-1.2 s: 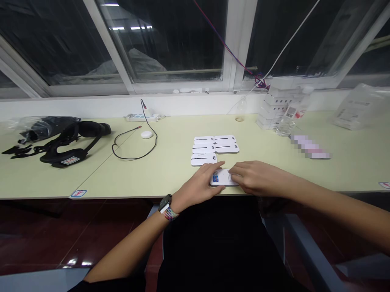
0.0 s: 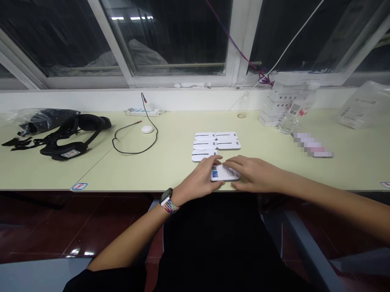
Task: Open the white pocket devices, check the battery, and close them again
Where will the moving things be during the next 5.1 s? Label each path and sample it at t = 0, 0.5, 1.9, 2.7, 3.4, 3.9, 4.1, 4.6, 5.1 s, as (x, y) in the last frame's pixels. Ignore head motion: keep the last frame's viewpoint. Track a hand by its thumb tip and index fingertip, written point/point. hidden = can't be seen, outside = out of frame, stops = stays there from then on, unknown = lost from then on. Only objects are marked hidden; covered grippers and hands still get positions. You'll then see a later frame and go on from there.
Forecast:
white back cover: (225, 172) (230, 147) (208, 143) stops
flat black battery: hidden (224, 172) (217, 175) (217, 173) (227, 167) (246, 169) stops
left hand: (223, 182)/(224, 159) (224, 183)/(216, 145) (214, 181)/(206, 167) stops
right hand: (234, 181)/(225, 170) (243, 147)/(237, 150) (220, 177)/(221, 177) (218, 172)/(221, 171) (225, 172)/(221, 167) (256, 173)/(251, 162) stops

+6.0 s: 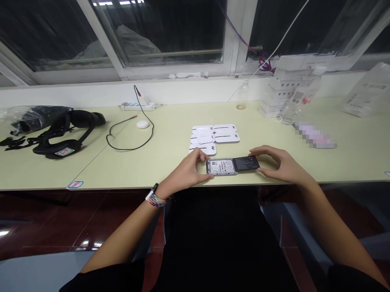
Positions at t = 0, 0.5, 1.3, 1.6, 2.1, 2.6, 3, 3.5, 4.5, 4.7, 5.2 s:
white back cover: (205, 135) (205, 135) (205, 135) (205, 135) (205, 135) (205, 135) (205, 135) (205, 135) (203, 134) (205, 132) (220, 166)
flat black battery: (246, 163) (246, 163) (246, 163) (241, 161) (225, 160) (222, 165) (220, 168) (223, 167) (223, 167) (223, 167) hidden
left hand: (213, 176)/(202, 163) (213, 176)/(202, 162) (214, 176)/(203, 162) (214, 176)/(204, 163) (214, 176)/(204, 163) (214, 176)/(205, 163) (215, 176)/(207, 156) (214, 176)/(208, 162) (214, 176)/(210, 162) (214, 176)/(205, 164) (215, 177)/(206, 160)
right hand: (257, 168)/(251, 154) (257, 168)/(251, 154) (256, 167)/(250, 152) (250, 166)/(243, 148) (222, 163)/(217, 156) (217, 168)/(207, 164) (219, 181)/(205, 170) (219, 137)/(221, 140) (202, 137)/(200, 123) (207, 133)/(203, 129) (225, 175)/(213, 167)

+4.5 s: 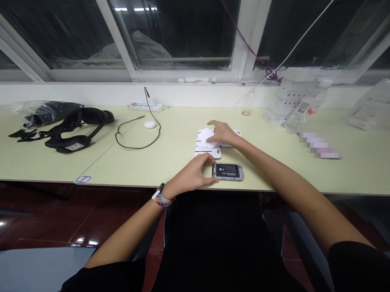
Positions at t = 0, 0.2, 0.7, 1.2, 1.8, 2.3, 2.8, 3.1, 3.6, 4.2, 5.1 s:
white pocket device: (229, 172) (228, 172) (226, 173) (227, 174) (230, 173) (230, 171) (238, 169) (238, 171) (235, 139) (228, 126) (226, 132)
white back cover: (208, 137) (212, 135) (226, 170) (227, 172) (230, 170) (230, 168) hidden hidden hidden hidden hidden
white pocket device: (226, 144) (226, 144) (226, 144) (226, 144) (226, 144) (226, 144) (226, 144) (226, 144) (226, 144) (226, 144) (234, 149)
white pocket device: (237, 132) (237, 132) (237, 132) (237, 132) (237, 132) (237, 132) (237, 132) (237, 132) (237, 132) (237, 132) (229, 140)
left hand: (218, 179)/(215, 165) (218, 179)/(211, 167) (220, 180)/(211, 163) (218, 179)/(219, 169) (218, 175)/(228, 169) (221, 174)/(231, 169) (222, 174)/(226, 167) (223, 177)/(229, 171) (212, 171)/(221, 155) (212, 172)/(219, 167) (213, 172)/(221, 167)
right hand: (208, 140)/(206, 126) (214, 137)/(210, 133) (230, 178)/(219, 170) (232, 182)/(220, 166) (243, 179)/(240, 149) (242, 176)/(233, 168) (246, 165)/(242, 158) (246, 169)/(240, 165) (236, 142)/(233, 136) (230, 126)/(224, 123) (227, 136)/(224, 131)

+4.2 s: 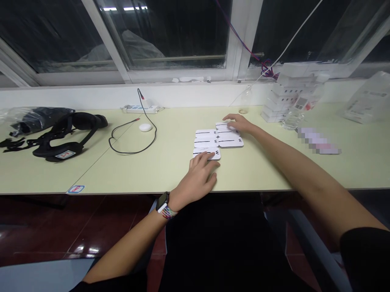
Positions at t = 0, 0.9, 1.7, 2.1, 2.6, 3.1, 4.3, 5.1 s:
white pocket device: (231, 142) (233, 150) (232, 152) (239, 167) (228, 171) (228, 175) stops
white pocket device: (228, 133) (228, 141) stops
left hand: (212, 174)/(219, 168) (213, 174)/(221, 168) (212, 174)/(221, 168) (214, 174)/(222, 162) (221, 181)/(228, 160) (222, 182)/(225, 161) (219, 185)/(224, 163) (219, 185)/(222, 157)
right hand: (228, 126)/(222, 122) (225, 135)/(222, 131) (235, 143)/(228, 141) (244, 175)/(235, 165) (230, 164)/(227, 166) (247, 175)/(237, 173) (242, 177)/(239, 181) (237, 182)/(224, 167)

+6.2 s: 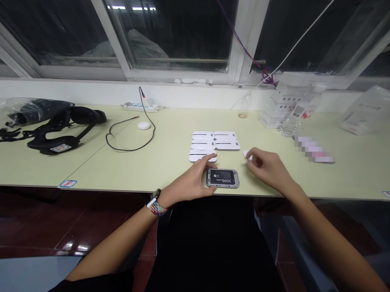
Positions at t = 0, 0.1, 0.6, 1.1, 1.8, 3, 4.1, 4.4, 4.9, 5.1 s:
flat black battery: (222, 177) (222, 177) (216, 177) (216, 176) (220, 175) (246, 172) (246, 172) (245, 170) (231, 168) (225, 171)
left hand: (214, 188)/(218, 156) (214, 188)/(218, 152) (215, 187)/(216, 148) (214, 187)/(217, 148) (216, 188)/(212, 144) (213, 186)/(216, 153) stops
right hand: (248, 163)/(246, 163) (233, 171)/(231, 174) (217, 176)/(218, 179) (216, 177)/(218, 178) (216, 174)/(214, 175) (255, 176)/(254, 167) (254, 176)/(250, 164) (252, 173)/(250, 160) (231, 172)/(226, 157) (220, 178)/(214, 169)

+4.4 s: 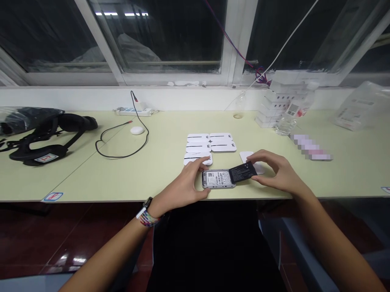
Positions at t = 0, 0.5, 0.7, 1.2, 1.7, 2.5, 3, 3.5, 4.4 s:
white back cover: (249, 158) (249, 158) (249, 158) (249, 158) (251, 163) (219, 184) (220, 183) stops
flat black battery: (243, 172) (227, 171) (221, 174) (214, 177) (219, 176) hidden hidden hidden hidden
left hand: (208, 189)/(211, 158) (208, 189)/(211, 158) (209, 189)/(211, 158) (210, 188)/(211, 158) (209, 188)/(212, 163) (211, 188)/(216, 164) (210, 188)/(218, 175) (212, 187)/(219, 178) (207, 183)/(221, 173)
right hand: (249, 175)/(247, 162) (227, 175)/(222, 160) (217, 182)/(210, 173) (218, 196)/(206, 180) (248, 162)/(257, 145) (223, 188)/(209, 176) (228, 186)/(217, 176) (234, 186)/(220, 167) (236, 183)/(223, 174)

